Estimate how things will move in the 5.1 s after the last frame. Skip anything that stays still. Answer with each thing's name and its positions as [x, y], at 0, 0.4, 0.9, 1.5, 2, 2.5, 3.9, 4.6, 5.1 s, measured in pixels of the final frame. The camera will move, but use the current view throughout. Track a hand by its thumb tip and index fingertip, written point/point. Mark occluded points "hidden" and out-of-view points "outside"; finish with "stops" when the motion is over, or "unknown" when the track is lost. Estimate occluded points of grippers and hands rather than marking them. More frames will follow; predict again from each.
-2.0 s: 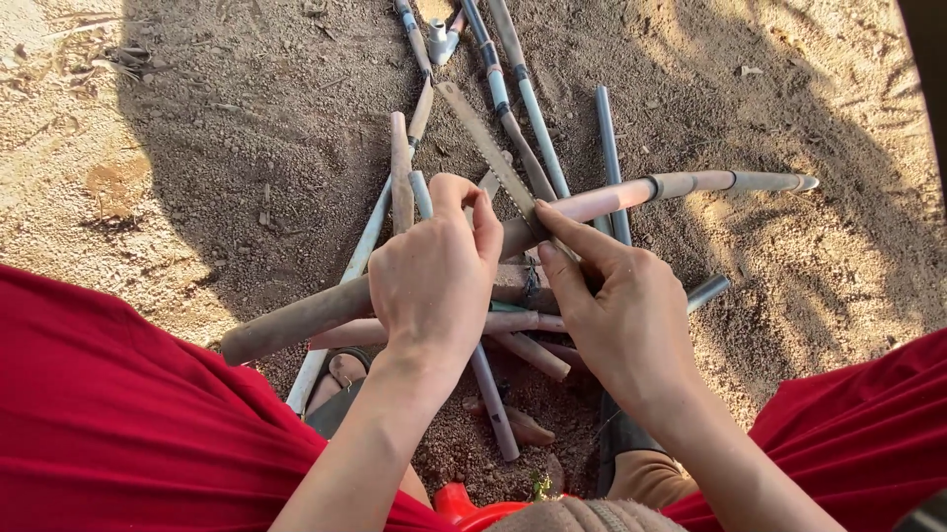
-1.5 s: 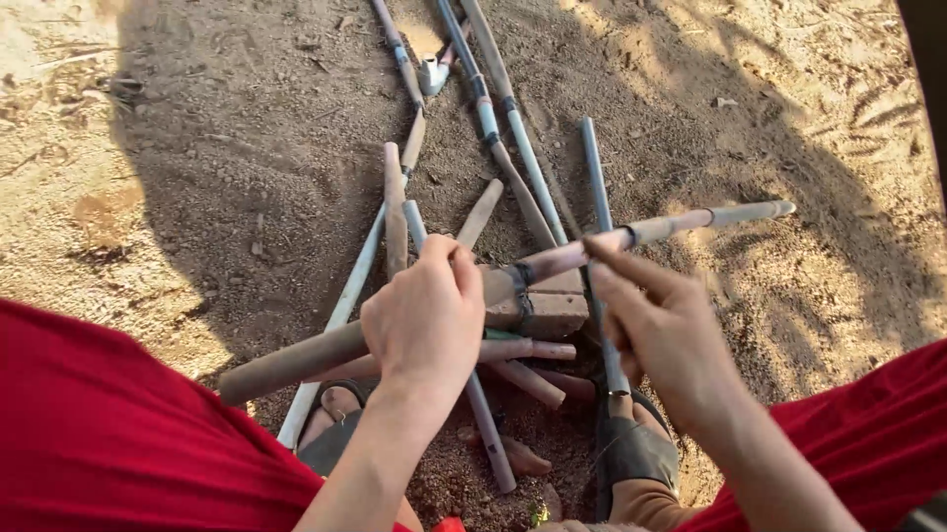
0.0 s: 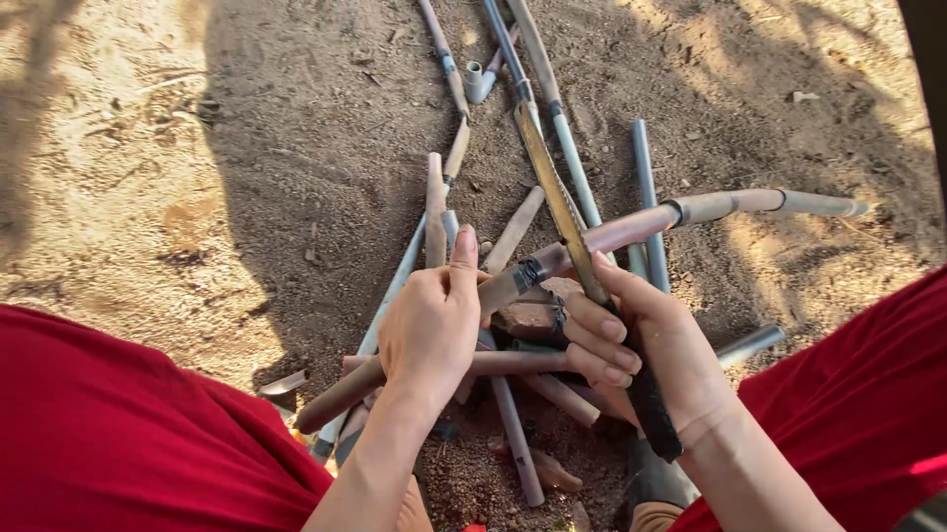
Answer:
narrow hand saw with dark handle: [587, 270] [579, 287] [588, 279] [588, 308] [552, 279] [600, 369] [575, 359] [553, 333] [559, 329]
long jointed pink and grey pipe: [559, 257] [570, 254] [573, 225] [571, 226] [559, 250] [529, 227] [517, 231] [526, 249] [543, 248]
left hand: [469, 236]/[493, 302] [509, 312]/[490, 277] [508, 270]/[512, 291] [505, 248]/[503, 293] [507, 274]/[494, 301] [470, 246]/[472, 290] [465, 259]/[464, 295] [477, 269]/[477, 313] [498, 275]/[481, 279]
right hand: [606, 258]/[576, 266] [592, 269]/[572, 281] [615, 296]/[591, 326] [616, 377]/[600, 316] [564, 311]/[563, 295] [637, 433]/[611, 396] [601, 415]/[600, 375] [565, 364]/[565, 354] [570, 361]/[571, 354]

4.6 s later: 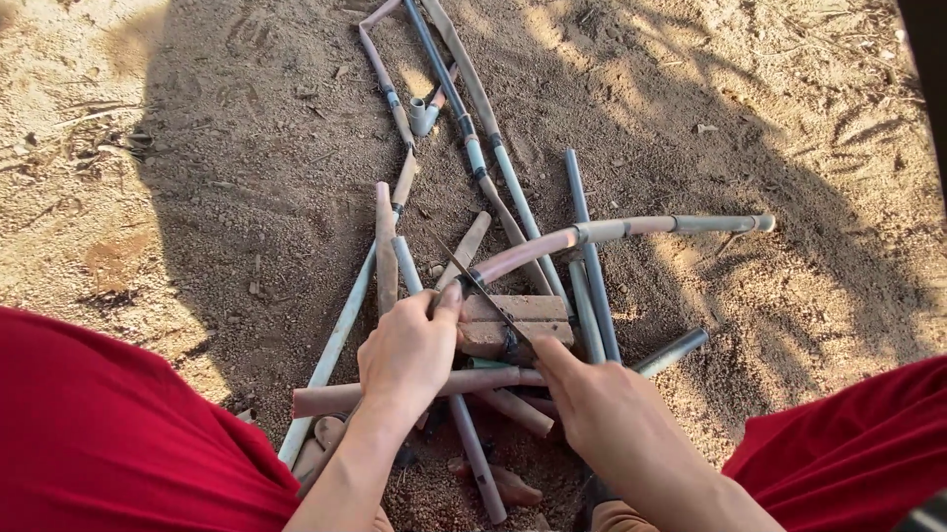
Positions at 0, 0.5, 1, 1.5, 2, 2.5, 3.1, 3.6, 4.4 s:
narrow hand saw with dark handle: [530, 346] [535, 342] [561, 356] [583, 335] [579, 334] [562, 355] [564, 360] [611, 334] [584, 352]
long jointed pink and grey pipe: [499, 266] [515, 264] [523, 257] [523, 258] [548, 273] [537, 288] [527, 286] [505, 244] [542, 264]
left hand: [453, 289]/[455, 332] [474, 293]/[457, 298] [477, 279]/[463, 305] [471, 271]/[473, 303] [495, 300]/[487, 288] [506, 310]/[484, 315] [501, 317]/[472, 315] [486, 265]/[465, 282] [524, 307]/[504, 295]
right hand: [544, 375]/[543, 366] [548, 372]/[549, 365] [578, 389]/[567, 383] [603, 370]/[572, 361] [595, 359]/[564, 352] [574, 377]/[543, 374] [566, 384]/[539, 368] [606, 353]/[579, 327] [581, 372]/[565, 363]

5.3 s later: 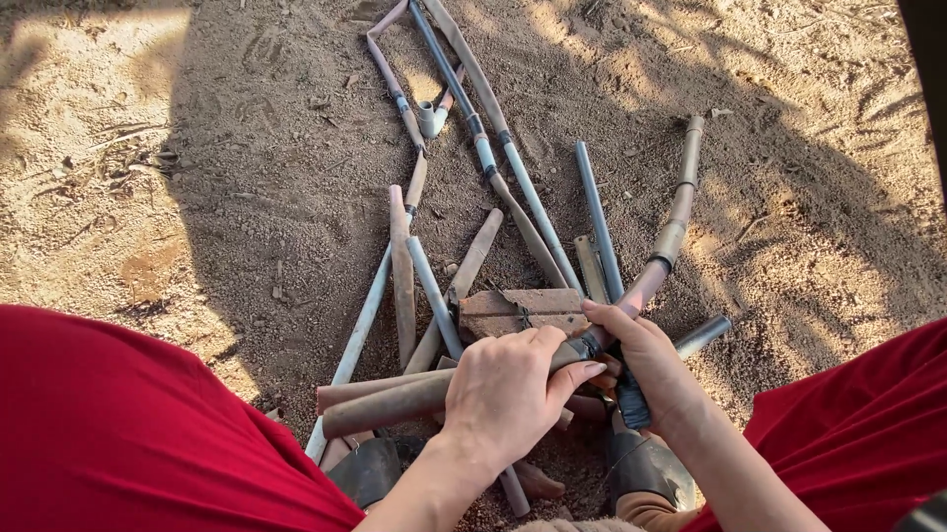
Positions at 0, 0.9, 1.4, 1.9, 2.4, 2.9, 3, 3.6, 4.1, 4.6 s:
narrow hand saw with dark handle: [604, 310] [607, 303] [607, 309] [633, 309] [553, 343] [566, 362] [569, 367] [574, 364] [578, 341] [568, 342]
long jointed pink and grey pipe: [607, 330] [621, 329] [610, 336] [543, 299] [529, 272] [527, 276] [526, 277] [528, 277] stops
left hand: [592, 367]/[554, 350] [610, 371]/[583, 349] [595, 384]/[596, 413] [515, 336]/[495, 332] [471, 304]/[478, 297] [476, 308]/[478, 304] [482, 308]/[479, 304] [479, 308]/[480, 307] [486, 307]/[482, 296] [476, 305]/[480, 299]
right hand: [595, 305]/[586, 336] [614, 302]/[580, 294] [597, 310]/[593, 344] [621, 319]/[658, 278] [572, 385]/[542, 290] [607, 426]/[567, 331] [612, 428]/[577, 334] [620, 428]/[575, 335] [618, 411]/[580, 312] [603, 402]/[561, 304]

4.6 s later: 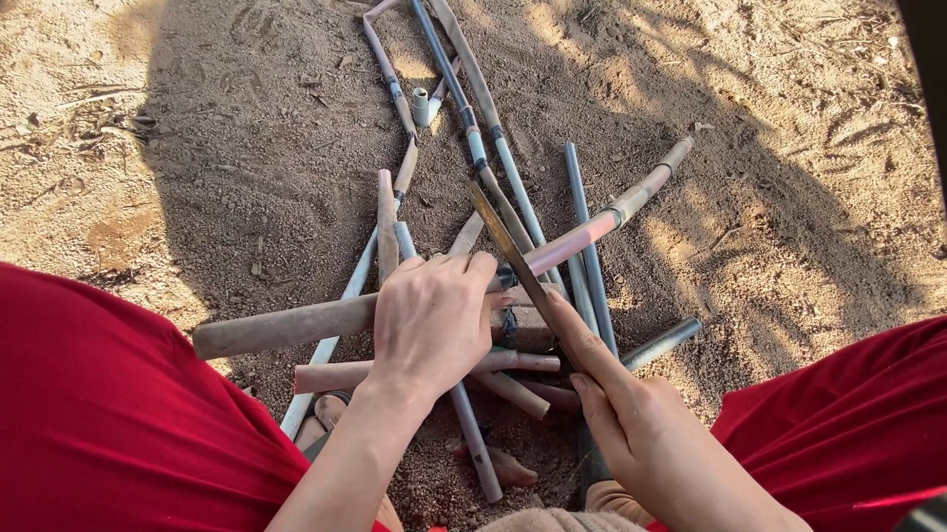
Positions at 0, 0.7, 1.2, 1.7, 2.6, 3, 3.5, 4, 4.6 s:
narrow hand saw with dark handle: [561, 332] [527, 284] [556, 346] [556, 348] [549, 343] [546, 348] [530, 364] [535, 364] [535, 352]
long jointed pink and grey pipe: [530, 265] [529, 259] [509, 247] [507, 252] [507, 251] [502, 258] [500, 292] [496, 284] [509, 299]
left hand: [471, 293]/[476, 287] [476, 288]/[472, 282] [455, 281]/[452, 261] [458, 283]/[456, 265] [462, 281]/[458, 263] [453, 287]/[450, 279] [437, 345]/[438, 365] [451, 316]/[433, 314] [466, 337]/[447, 340]
right hand: [592, 393]/[556, 296] [546, 326]/[518, 243] [602, 416]/[563, 314] [600, 416]/[556, 318] [595, 411]/[554, 313] [585, 399]/[537, 316] [573, 432]/[534, 344] [577, 428]/[539, 341] [575, 422]/[530, 329]

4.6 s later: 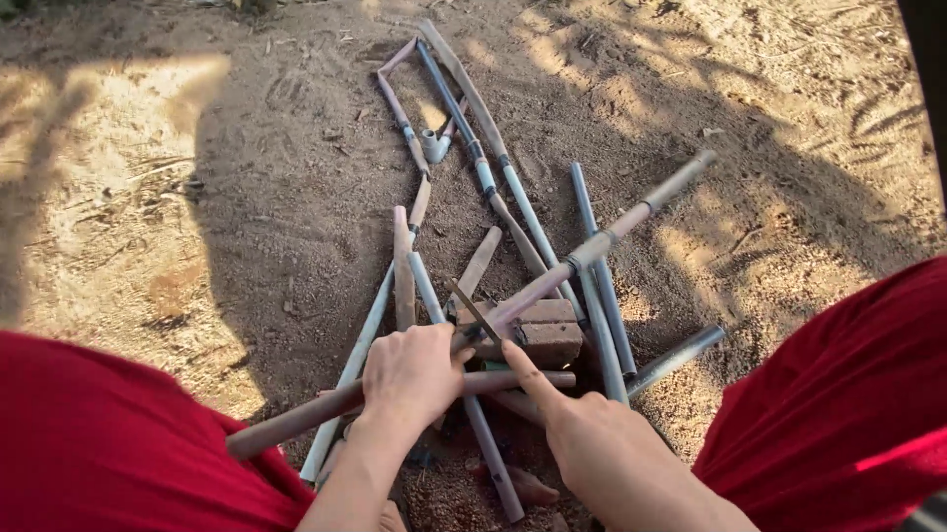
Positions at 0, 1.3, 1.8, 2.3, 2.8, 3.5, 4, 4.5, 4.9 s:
narrow hand saw with dark handle: [519, 364] [518, 345] [527, 352] [510, 359] [501, 327] [532, 320] [514, 311] [495, 302] [495, 302]
long jointed pink and grey pipe: [499, 316] [481, 287] [477, 278] [474, 281] [490, 289] [479, 262] [479, 250] [486, 253] [486, 256]
left hand: [460, 355]/[444, 360] [416, 318]/[415, 319] [410, 321]/[413, 294] [408, 327]/[414, 304] [445, 327]/[438, 311] [465, 315]/[442, 312] [399, 227]/[473, 302] [367, 229]/[478, 315] [371, 231]/[478, 319]
right hand: [561, 429]/[515, 342] [528, 371]/[491, 294] [531, 378]/[502, 300] [513, 383]/[489, 306] [487, 329]/[471, 272] [530, 337]/[520, 271] [498, 321]/[496, 268] [487, 322]/[484, 258] [498, 325]/[482, 261]

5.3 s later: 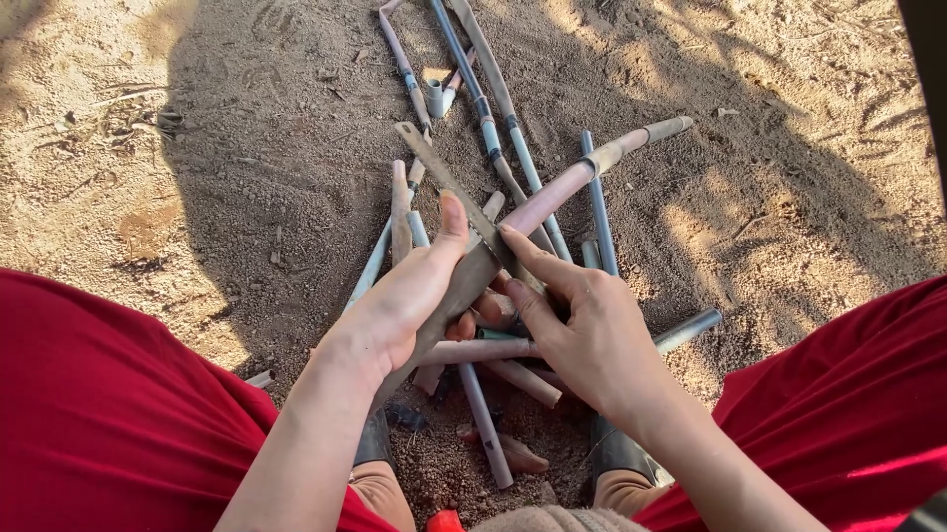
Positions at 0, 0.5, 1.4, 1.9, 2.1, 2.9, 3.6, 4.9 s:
narrow hand saw with dark handle: [518, 272] [517, 267] [529, 272] [532, 260] [545, 249] [531, 265] [658, 210] [531, 281]
long jointed pink and grey pipe: [516, 223] [520, 223] [538, 233] [542, 235] [548, 237] [534, 231] [535, 237] [519, 252]
left hand: [447, 195]/[501, 281] [485, 219]/[501, 296] [485, 228]/[514, 300] [479, 219]/[522, 307] [486, 224]/[527, 291] [459, 210]/[518, 305] [467, 211]/[520, 311] [461, 231]/[446, 328]
right hand: [519, 297]/[507, 238] [521, 298]/[513, 239] [528, 295]/[514, 228] [536, 289]/[525, 236] [562, 265]/[556, 222] [532, 291]/[519, 231] [651, 213]/[653, 171] [535, 304]/[511, 226]

